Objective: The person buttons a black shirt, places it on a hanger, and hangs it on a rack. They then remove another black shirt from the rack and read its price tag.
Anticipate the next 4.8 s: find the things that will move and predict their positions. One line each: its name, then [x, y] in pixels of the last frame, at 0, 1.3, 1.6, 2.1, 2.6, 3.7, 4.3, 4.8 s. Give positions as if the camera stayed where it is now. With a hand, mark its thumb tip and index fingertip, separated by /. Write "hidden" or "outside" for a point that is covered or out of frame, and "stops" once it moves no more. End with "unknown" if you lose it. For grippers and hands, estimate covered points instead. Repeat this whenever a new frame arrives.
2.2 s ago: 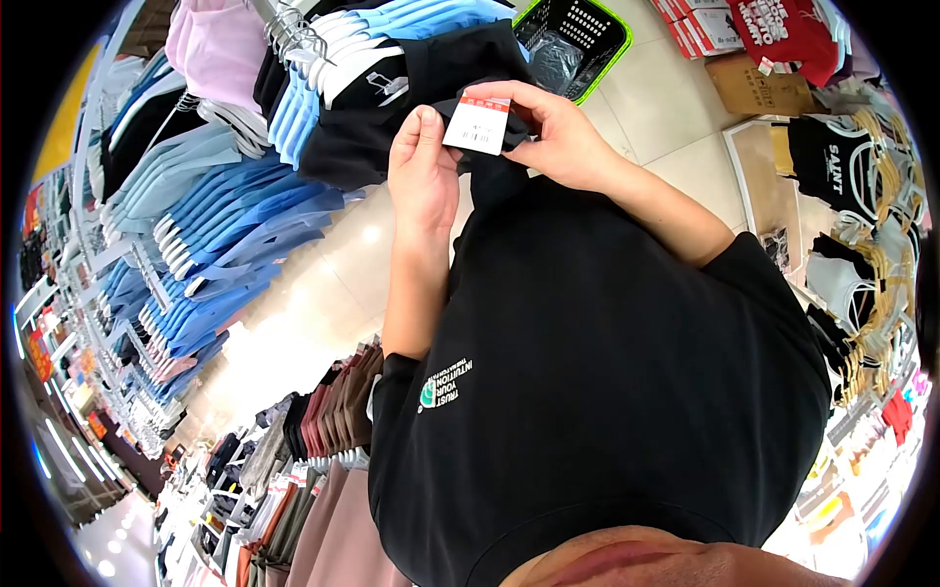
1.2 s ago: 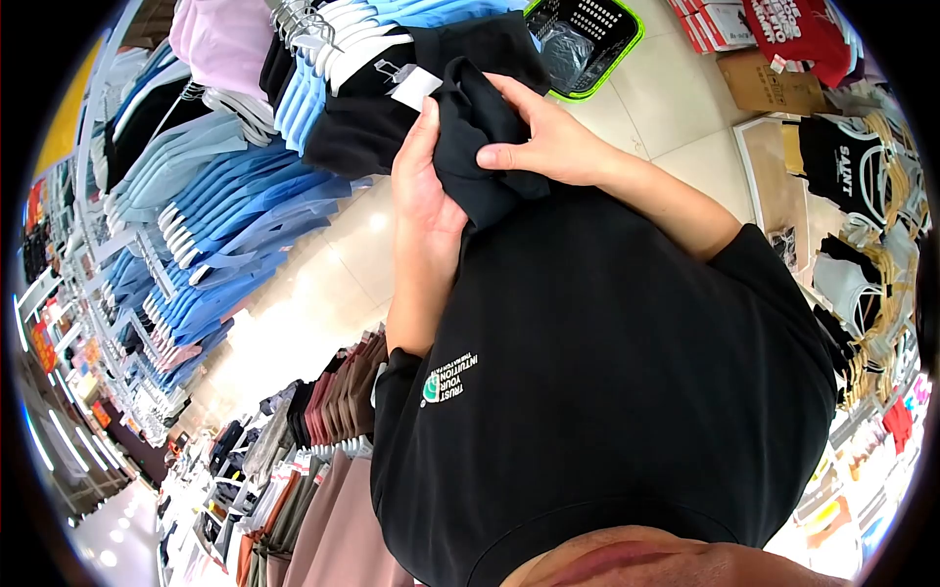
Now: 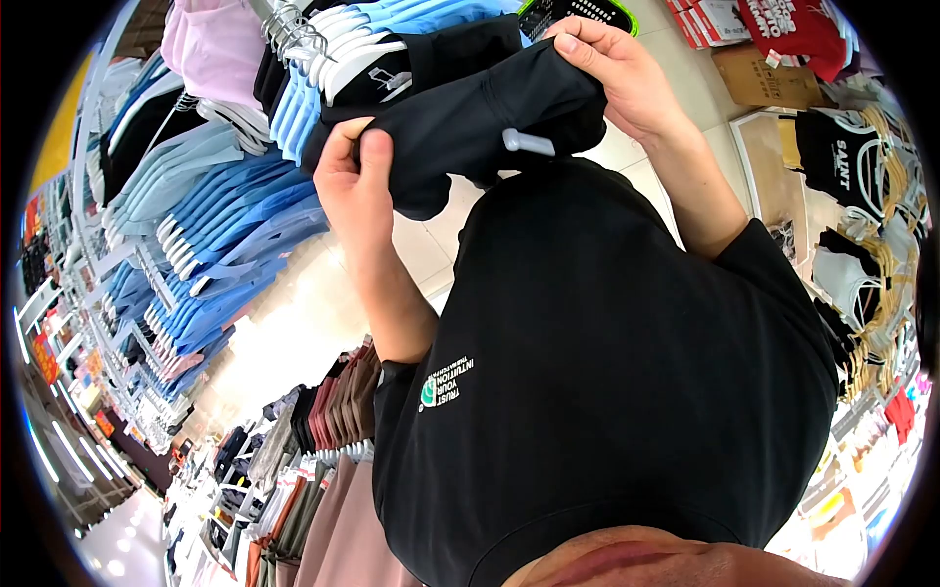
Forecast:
black polo shirt with tags: [448, 106] [459, 108] [458, 109] [431, 118] [440, 127] [471, 113] [493, 100] [505, 91]
left hand: [386, 127]/[387, 125] [381, 149]/[382, 160] [384, 155]/[383, 168] [534, 178]/[517, 189] [391, 101]/[385, 96] [349, 90]/[356, 99] [389, 107]/[396, 106] [391, 114]/[405, 98]
right hand: [563, 41]/[544, 46] [578, 89]/[556, 43] [581, 96]/[558, 50] [537, 177]/[501, 124] [530, 191]/[513, 180] [603, 149]/[583, 131] [628, 109]/[629, 119] [652, 88]/[638, 96]

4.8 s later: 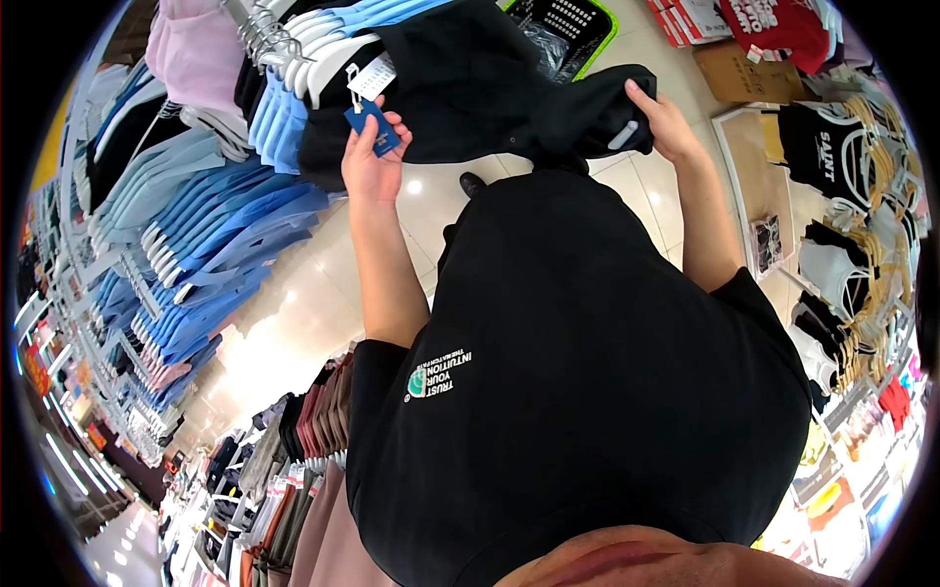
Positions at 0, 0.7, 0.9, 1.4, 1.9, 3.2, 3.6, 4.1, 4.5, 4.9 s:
black polo shirt with tags: [477, 91] [458, 89] [454, 89] [448, 86] [441, 88] [436, 96] [435, 95] [427, 95] [421, 92] [402, 98]
left hand: [365, 117]/[379, 101] [351, 114]/[384, 99] [379, 95]/[380, 101] [339, 96]/[340, 91] [342, 107]/[339, 105] [356, 109]/[358, 105] [354, 111]/[357, 108] [353, 113]/[355, 110] [354, 113]/[357, 112] [360, 111]/[364, 109]
right hand: [627, 82]/[613, 91] [608, 84]/[604, 98] [598, 81]/[597, 98] [590, 72]/[589, 93] [578, 66]/[574, 81] [543, 93]/[548, 101] [554, 115]/[556, 107] [537, 125]/[548, 114] [524, 128]/[528, 109] [445, 105]/[440, 94]

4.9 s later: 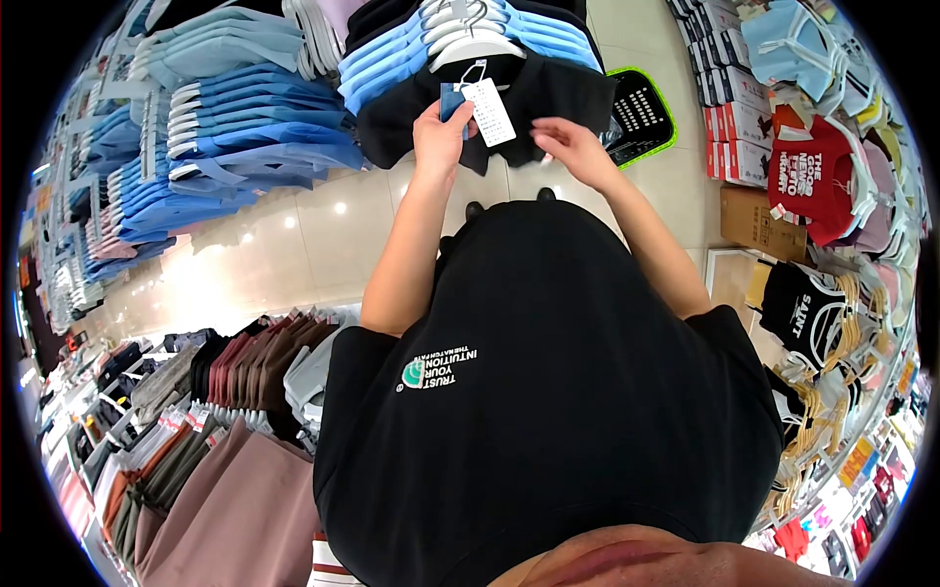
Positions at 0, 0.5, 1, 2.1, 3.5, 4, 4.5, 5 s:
black polo shirt with tags: [496, 112] [484, 106] [485, 105] [473, 108] [480, 105] [472, 104] [511, 139] [550, 155]
left hand: [471, 102]/[473, 102] [457, 94]/[481, 98] [455, 100]/[478, 101] [672, 531]/[645, 387] [441, 236]/[440, 237] [444, 234]/[441, 235] [515, 231]/[505, 200] [597, 237]/[576, 226]
right hand: [538, 141]/[535, 128] [494, 123]/[488, 127] [499, 123]/[493, 120] [507, 124]/[500, 116] [580, 127]/[596, 118] [552, 127]/[564, 126] [551, 202]/[549, 188] [658, 164]/[631, 151]

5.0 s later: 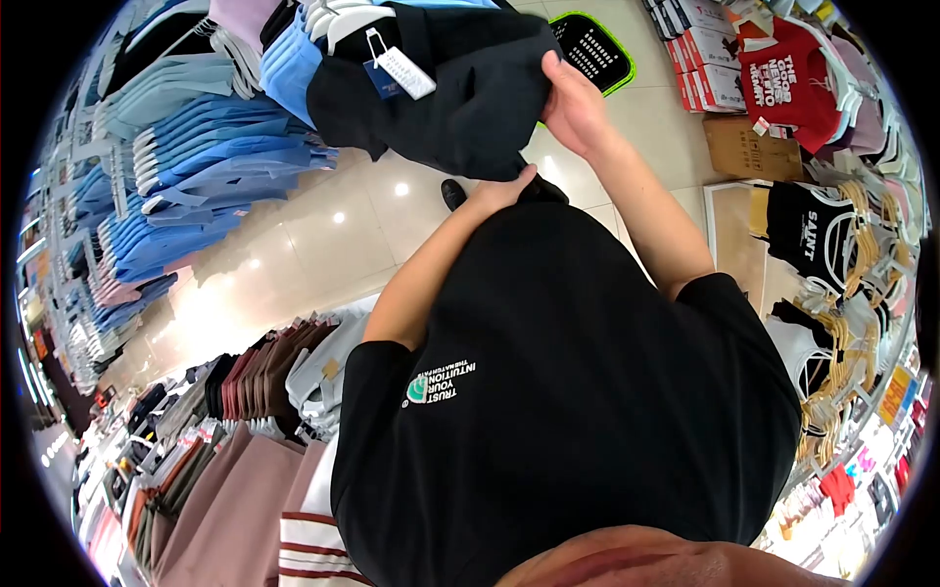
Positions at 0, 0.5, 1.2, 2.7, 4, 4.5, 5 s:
black polo shirt with tags: [444, 94] [472, 79] [473, 96] [496, 106] [489, 119] stops
left hand: [536, 171]/[517, 167] [524, 127]/[538, 126] [555, 187]/[529, 149] [585, 214]/[582, 176] [537, 204]/[539, 185] [540, 205]/[548, 190] [544, 207]/[554, 190]
right hand: [546, 60]/[516, 59] [562, 194]/[559, 159] [559, 159]/[541, 159] [571, 213]/[553, 180] [580, 185]/[552, 158] [572, 200]/[554, 158] [571, 211]/[556, 162]

